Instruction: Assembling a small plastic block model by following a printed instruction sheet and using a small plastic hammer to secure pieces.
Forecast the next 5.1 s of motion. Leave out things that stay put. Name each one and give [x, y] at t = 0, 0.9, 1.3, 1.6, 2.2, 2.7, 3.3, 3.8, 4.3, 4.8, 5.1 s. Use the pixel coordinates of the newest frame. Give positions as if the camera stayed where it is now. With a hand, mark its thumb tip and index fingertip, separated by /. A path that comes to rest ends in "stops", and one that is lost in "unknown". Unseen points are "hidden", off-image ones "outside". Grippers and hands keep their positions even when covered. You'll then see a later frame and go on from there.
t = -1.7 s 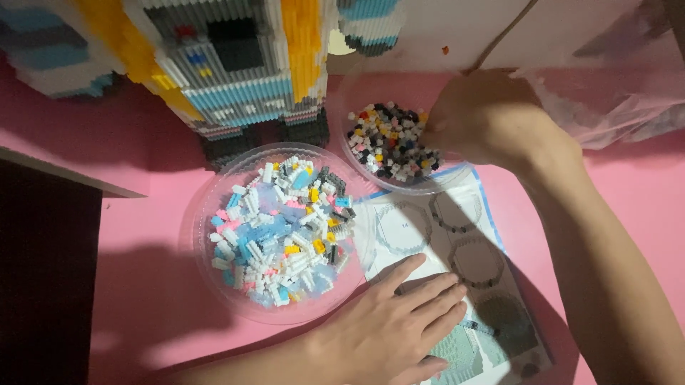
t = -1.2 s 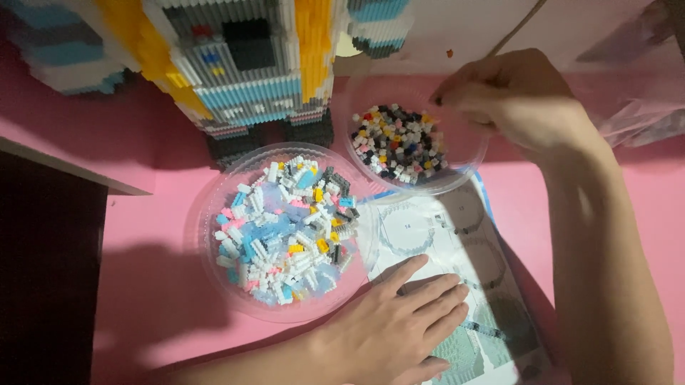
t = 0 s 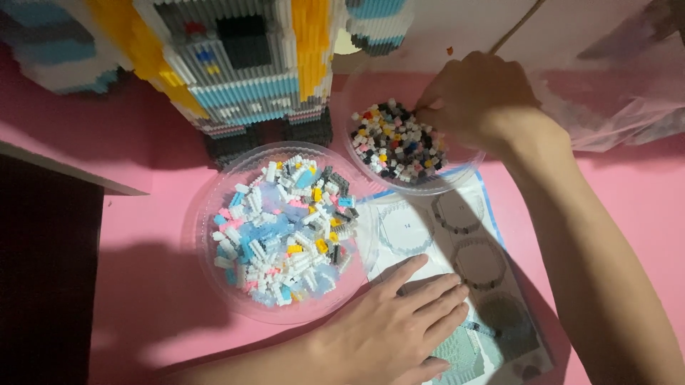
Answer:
left hand: [440, 373]/[459, 305] [448, 372]/[458, 312] [445, 345]/[452, 320] [444, 342]/[456, 317] [444, 338]/[457, 311] [450, 340]/[463, 304] [444, 345]/[453, 313] [305, 288]/[287, 204] [269, 233]/[295, 198] [284, 222]/[307, 175] outside/[173, 349]
right hand: [422, 118]/[426, 110] [504, 249]/[496, 242] [510, 270]/[499, 241] [532, 268]/[532, 251] [559, 329]/[566, 319] [602, 322]/[612, 319] [586, 277]/[587, 274] [540, 268]/[548, 268] [542, 272]/[552, 273] [541, 278]/[551, 278] [546, 273]/[553, 272]

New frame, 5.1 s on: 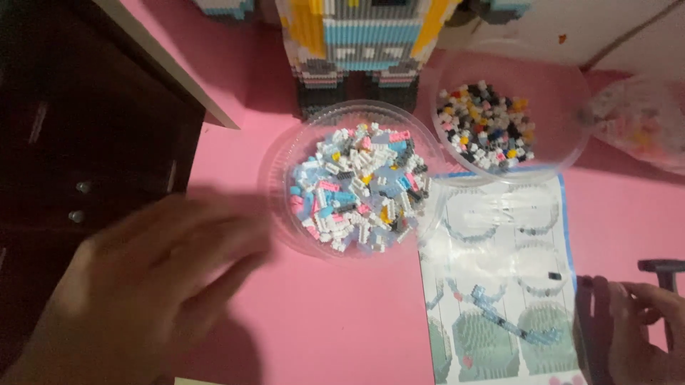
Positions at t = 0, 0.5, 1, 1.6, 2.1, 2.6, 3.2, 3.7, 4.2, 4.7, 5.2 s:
light blue and black block assembly: [503, 322] [503, 322] [503, 322] [560, 331] [568, 331] [514, 334] [514, 334] [545, 338] stops
tiny black block: hidden hidden hidden [604, 353] [595, 346] [588, 342] [588, 336] [588, 339] [592, 338] [588, 336] [586, 336]
left hand: [259, 292]/[259, 250] [233, 264]/[227, 246] [401, 232]/[407, 196] outside/[548, 335] outside/[553, 321] outside/[535, 345] outside/[532, 340] outside/[538, 345] outside/[531, 340] stops
right hand: [618, 299]/[626, 301] [619, 299]/[630, 301] [670, 369]/[681, 365] [609, 362]/[625, 349] [597, 364]/[614, 340] [590, 358]/[606, 339] [588, 352]/[600, 326] [586, 352]/[601, 330] [592, 351]/[603, 331] [585, 351]/[602, 325] [586, 351]/[599, 330]

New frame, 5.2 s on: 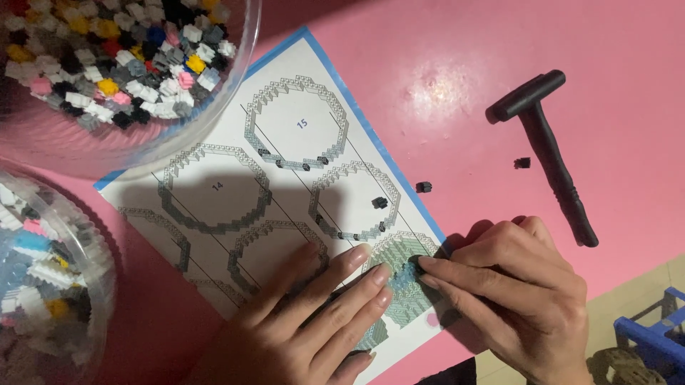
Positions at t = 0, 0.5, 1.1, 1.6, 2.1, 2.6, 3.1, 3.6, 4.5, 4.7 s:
small black plastic hammer: [549, 152] [549, 152] [549, 152] [548, 150] [649, 210] [497, 324] [635, 162] [631, 110] [613, 124] [613, 124]
light blue and black block assembly: [397, 278] [398, 279] [397, 279] [397, 275] [398, 281] [398, 279] [339, 296] [316, 285] [306, 253] [305, 254]
tiny black block: [421, 269] [420, 270] [418, 269] [416, 267] [415, 274] [415, 274] [397, 293] [378, 309] [352, 298] hidden
tiny black block: [379, 202] [379, 202] [379, 202] [379, 202] [379, 202] [379, 202] [379, 202] [379, 202] [365, 273] [361, 291]
left hand: [373, 368]/[374, 299] [373, 365]/[374, 300] [369, 360]/[373, 296] [367, 361]/[370, 294] [368, 369]/[375, 301] [370, 374]/[371, 301] [368, 368]/[360, 315] [318, 326]/[323, 300] outside/[324, 300] outside/[322, 299]
right hand: [427, 287]/[431, 256] [428, 285]/[430, 258] [441, 299]/[431, 263] [542, 217]/[572, 205] [656, 296]/[653, 285] [529, 340]/[529, 327] [663, 256]/[648, 255] [641, 165]/[665, 164] [426, 329]/[410, 295] [396, 331]/[378, 293]

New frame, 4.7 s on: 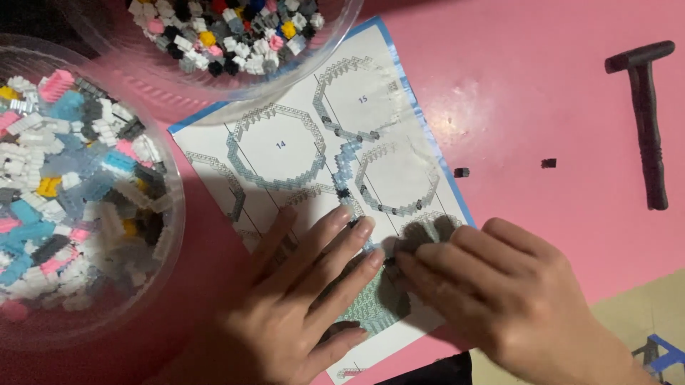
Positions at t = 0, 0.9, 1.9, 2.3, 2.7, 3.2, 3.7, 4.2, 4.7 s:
small black plastic hammer: [648, 120] [648, 120] [648, 120] [648, 120] [648, 120] [650, 131] outside [478, 331] [630, 207]
left hand: [367, 343]/[366, 254] [356, 324]/[369, 253] [356, 318]/[368, 252] [357, 314]/[367, 252] [359, 320]/[367, 253] [360, 330]/[369, 254] [356, 328]/[371, 257] [355, 330]/[365, 258] [346, 340]/[367, 272]
right hand: [425, 299]/[413, 260] [413, 282]/[411, 254] [404, 277]/[404, 249] [411, 294]/[402, 256] [416, 293]/[405, 248] [659, 226]/[667, 223] [553, 339]/[554, 335] [513, 366]/[509, 362] [638, 307]/[609, 319]

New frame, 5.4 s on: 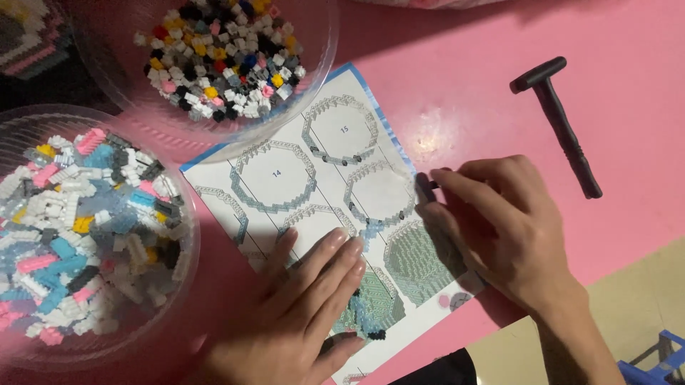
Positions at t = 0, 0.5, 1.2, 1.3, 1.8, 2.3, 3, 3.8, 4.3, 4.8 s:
small black plastic hammer: [561, 123] [561, 123] [561, 123] [561, 123] [561, 123] [561, 123] [561, 123] [561, 123] [561, 123] [592, 129]
light blue and black block assembly: [359, 280] [350, 295] [356, 269] [373, 276] [375, 278] [358, 272] [359, 271] [358, 271] [357, 270] [357, 277]
tiny black block: [380, 335] [372, 351] hidden hidden hidden hidden hidden hidden hidden hidden
tiny black block: [433, 184] [434, 184] [398, 272] [398, 274] [396, 272] [396, 277] [389, 282] [390, 281] [385, 279] [385, 290]
left hand: [364, 348]/[353, 263] [357, 325]/[336, 264] [351, 308]/[350, 262] [362, 351]/[355, 269] [368, 356]/[362, 262] [366, 363]/[369, 267] [367, 361]/[368, 265] [369, 355]/[368, 264] [366, 355]/[365, 262] [361, 356]/[370, 274]
right hand: [432, 206]/[447, 173] [432, 217]/[445, 182] [404, 286]/[407, 263] [401, 286]/[409, 266] [398, 286]/[406, 254] [405, 291]/[406, 263] [396, 293]/[397, 267] [395, 291]/[396, 265] [403, 304]/[404, 264] [607, 193]/[618, 197]

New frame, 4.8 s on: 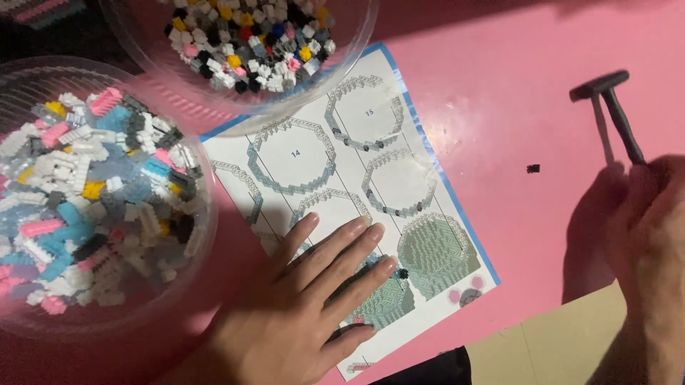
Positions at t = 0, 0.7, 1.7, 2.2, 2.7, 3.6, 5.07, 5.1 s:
small black plastic hammer: [621, 126] [470, 323] [630, 147] [631, 156] stops
light blue and black block assembly: [372, 260] [371, 263] [348, 255] [359, 289] [376, 322] [371, 312] stops
tiny black block: hidden hidden hidden [405, 333] [407, 369] [405, 366] hidden hidden
tiny black block: [402, 274] [404, 274] [378, 239] [357, 221] [383, 254] stops
tiny black block: [533, 169] [533, 169] [533, 169] [515, 182] [476, 208] [405, 255] [394, 262] [394, 262]
left hand: [373, 339]/[387, 257] [375, 336]/[384, 262] [330, 297]/[330, 251] outside/[385, 363] [385, 382]/[373, 304] [379, 356]/[371, 266] [376, 345]/[371, 264] [376, 343]/[372, 263]
right hand: [629, 193]/[639, 198] [517, 331]/[516, 332] [625, 186]/[641, 189] [531, 182]/[535, 177] [427, 268]/[424, 243] [412, 274]/[411, 242] [403, 276]/[403, 247] [403, 277]/[402, 247]

